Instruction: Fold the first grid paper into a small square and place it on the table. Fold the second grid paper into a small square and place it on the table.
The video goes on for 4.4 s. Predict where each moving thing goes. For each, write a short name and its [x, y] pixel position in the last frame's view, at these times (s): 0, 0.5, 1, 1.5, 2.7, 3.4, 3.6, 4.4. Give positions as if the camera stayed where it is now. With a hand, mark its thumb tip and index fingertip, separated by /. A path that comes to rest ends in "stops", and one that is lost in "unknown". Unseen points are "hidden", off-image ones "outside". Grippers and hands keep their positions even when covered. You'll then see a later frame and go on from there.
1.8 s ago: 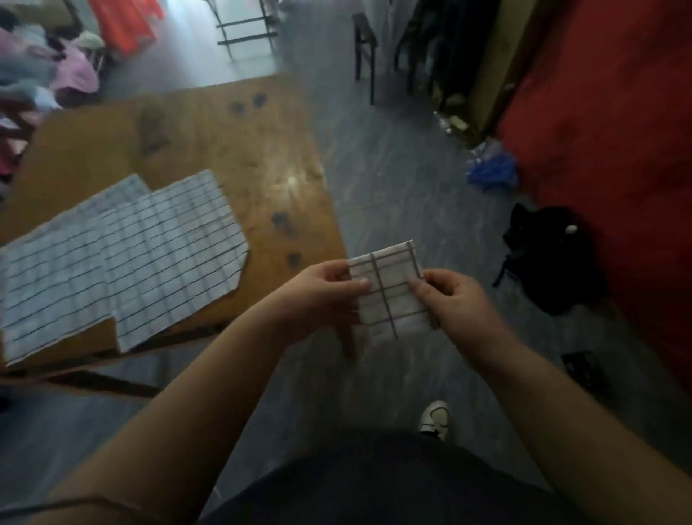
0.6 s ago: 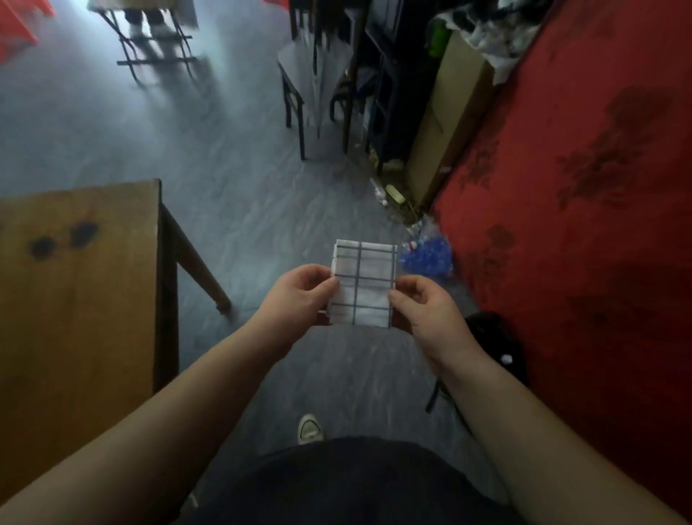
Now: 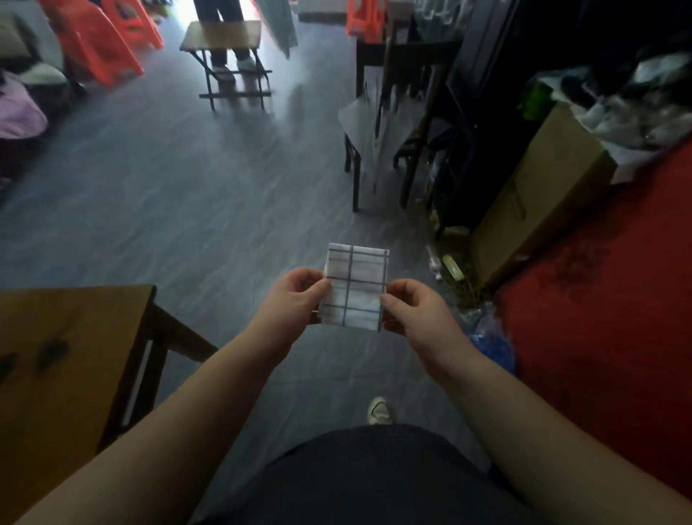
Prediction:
small folded white grid paper: [354, 287] [291, 159] [147, 95] [50, 86] outside outside outside [23, 242]
left hand: [326, 282]/[332, 286] [271, 175]/[275, 177] [134, 115]/[137, 115] [45, 114]/[46, 115] [5, 324]/[0, 329] [52, 320]/[55, 332] [49, 306]/[49, 331] [264, 251]/[294, 270]
right hand: [381, 297]/[379, 293] [316, 171]/[313, 169] [176, 104]/[174, 105] [75, 92]/[73, 95] outside [10, 316]/[21, 326] outside [222, 255]/[233, 286]

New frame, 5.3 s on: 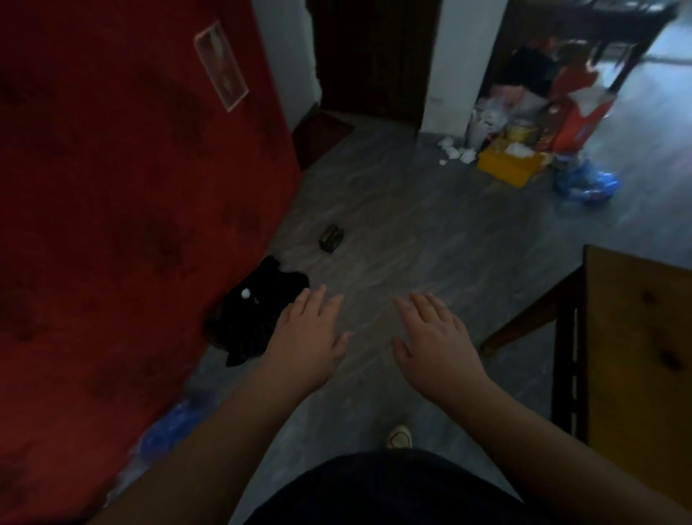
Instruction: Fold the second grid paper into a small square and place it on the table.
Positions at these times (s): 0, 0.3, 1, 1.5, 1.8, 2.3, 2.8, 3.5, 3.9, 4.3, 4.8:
left hand: [350, 326]/[338, 287] [380, 224]/[370, 197] [470, 107]/[476, 92] [621, 69]/[636, 53] outside outside outside outside outside outside outside
right hand: [393, 335]/[401, 295] [413, 228]/[422, 200] [490, 115]/[510, 104] [642, 87]/[670, 80] outside outside outside outside outside outside outside

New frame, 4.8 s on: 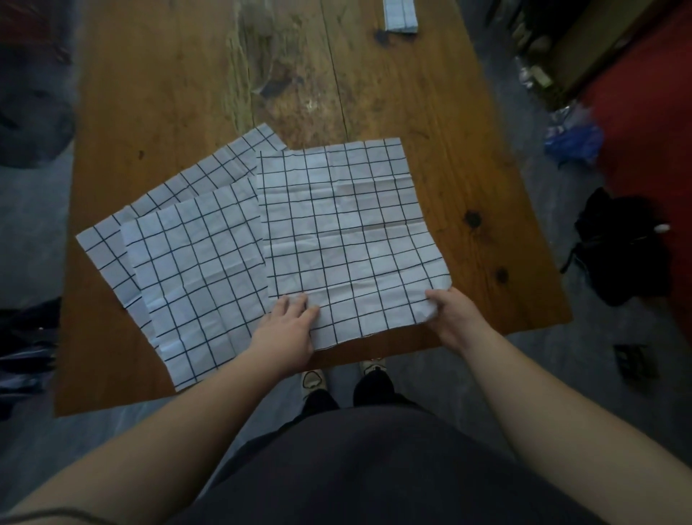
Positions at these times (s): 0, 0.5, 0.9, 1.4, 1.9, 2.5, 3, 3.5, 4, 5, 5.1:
white grid paper sheet: [346, 238] [351, 242] [355, 259] [394, 310] [392, 291] [339, 222] [339, 227] [349, 238] stops
left hand: [309, 333]/[317, 301] [312, 353]/[317, 317] [306, 358]/[306, 351] [326, 369]/[326, 357] [297, 317]/[301, 311] [268, 197]/[266, 193] [271, 240]/[268, 216] [353, 319]/[341, 283] [307, 329]/[291, 296] [303, 327]/[287, 297] [305, 319]/[289, 295]
right hand: [423, 295]/[421, 290] [440, 315]/[453, 304] [457, 346]/[440, 329] [485, 342]/[490, 342] [472, 274]/[473, 275] [411, 180]/[411, 181] [398, 238]/[392, 223] [357, 315]/[348, 281] [412, 306]/[411, 271] [427, 301]/[425, 271] [423, 296]/[421, 270]

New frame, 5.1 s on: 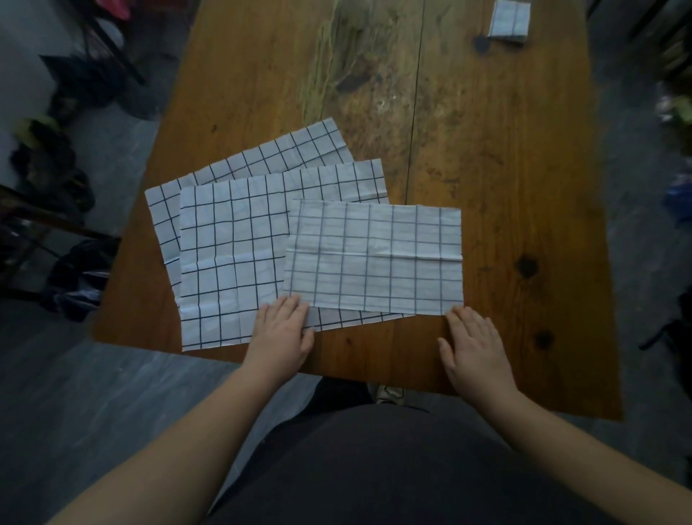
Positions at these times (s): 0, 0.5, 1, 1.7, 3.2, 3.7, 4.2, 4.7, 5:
white grid paper sheet: [374, 257] [373, 255] [368, 258] [378, 336] [440, 397] [396, 343] [439, 364] [418, 373] [391, 336]
left hand: [312, 323]/[306, 295] [365, 306]/[366, 297] [356, 305]/[368, 268] [351, 306]/[379, 304] [451, 306]/[449, 322] [342, 249]/[350, 269] [459, 310]/[466, 323] [384, 277]/[396, 288] [344, 273]/[361, 290]
right hand: [442, 337]/[449, 308] [402, 307]/[401, 303] [397, 311]/[396, 313] [410, 301]/[404, 274] [491, 341]/[478, 355] [525, 338]/[516, 354] [480, 338]/[455, 325] [495, 348]/[481, 361] [516, 343]/[492, 335]

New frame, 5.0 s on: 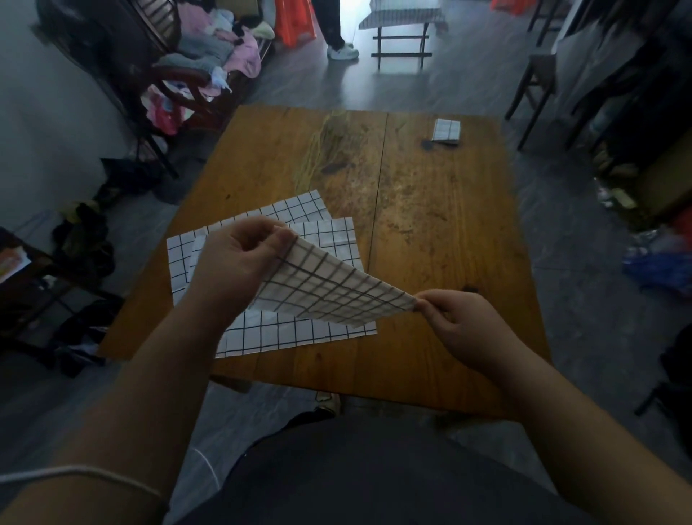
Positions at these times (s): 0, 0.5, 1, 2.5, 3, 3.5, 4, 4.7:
white grid paper sheet: [322, 286] [347, 316] [367, 335] [371, 316] [396, 301] [381, 305] [386, 307] [388, 316]
left hand: [287, 229]/[295, 238] [337, 268]/[344, 273] [352, 279]/[353, 283] [365, 279]/[376, 283] [384, 275]/[398, 255] [372, 267]/[380, 260] [356, 265]/[366, 258] [365, 275]/[376, 273]
right hand: [417, 304]/[404, 304] [382, 303]/[373, 311] [390, 307]/[387, 319] [403, 290]/[401, 274] [403, 279]/[391, 272] [417, 270]/[418, 258] [416, 267]/[410, 260] [416, 280]/[415, 275]

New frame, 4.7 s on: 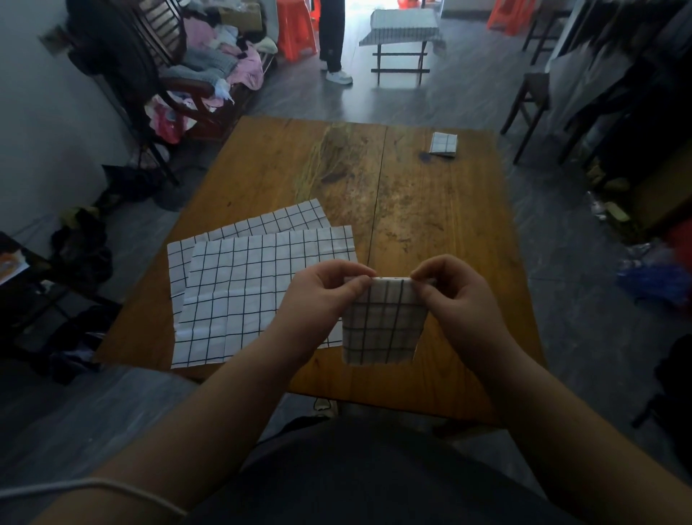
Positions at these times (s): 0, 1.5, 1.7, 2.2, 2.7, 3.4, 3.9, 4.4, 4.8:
white grid paper sheet: [385, 319] [237, 341] [182, 340] [122, 345] [152, 312] [108, 336] [132, 332] [115, 339] [134, 316]
left hand: [363, 279]/[374, 277] [229, 304]/[235, 306] [185, 299]/[193, 301] [132, 307]/[140, 322] [123, 307]/[129, 323] [119, 306]/[133, 324] [98, 348]/[105, 361] [118, 326]/[129, 326] [116, 309]/[135, 307]
right hand: [413, 285]/[412, 280] [273, 298]/[272, 296] [195, 308]/[195, 307] [128, 289]/[135, 290] [172, 245]/[163, 254] [120, 287]/[117, 285] [150, 270]/[143, 274] [126, 277]/[128, 275] [154, 304]/[161, 317]

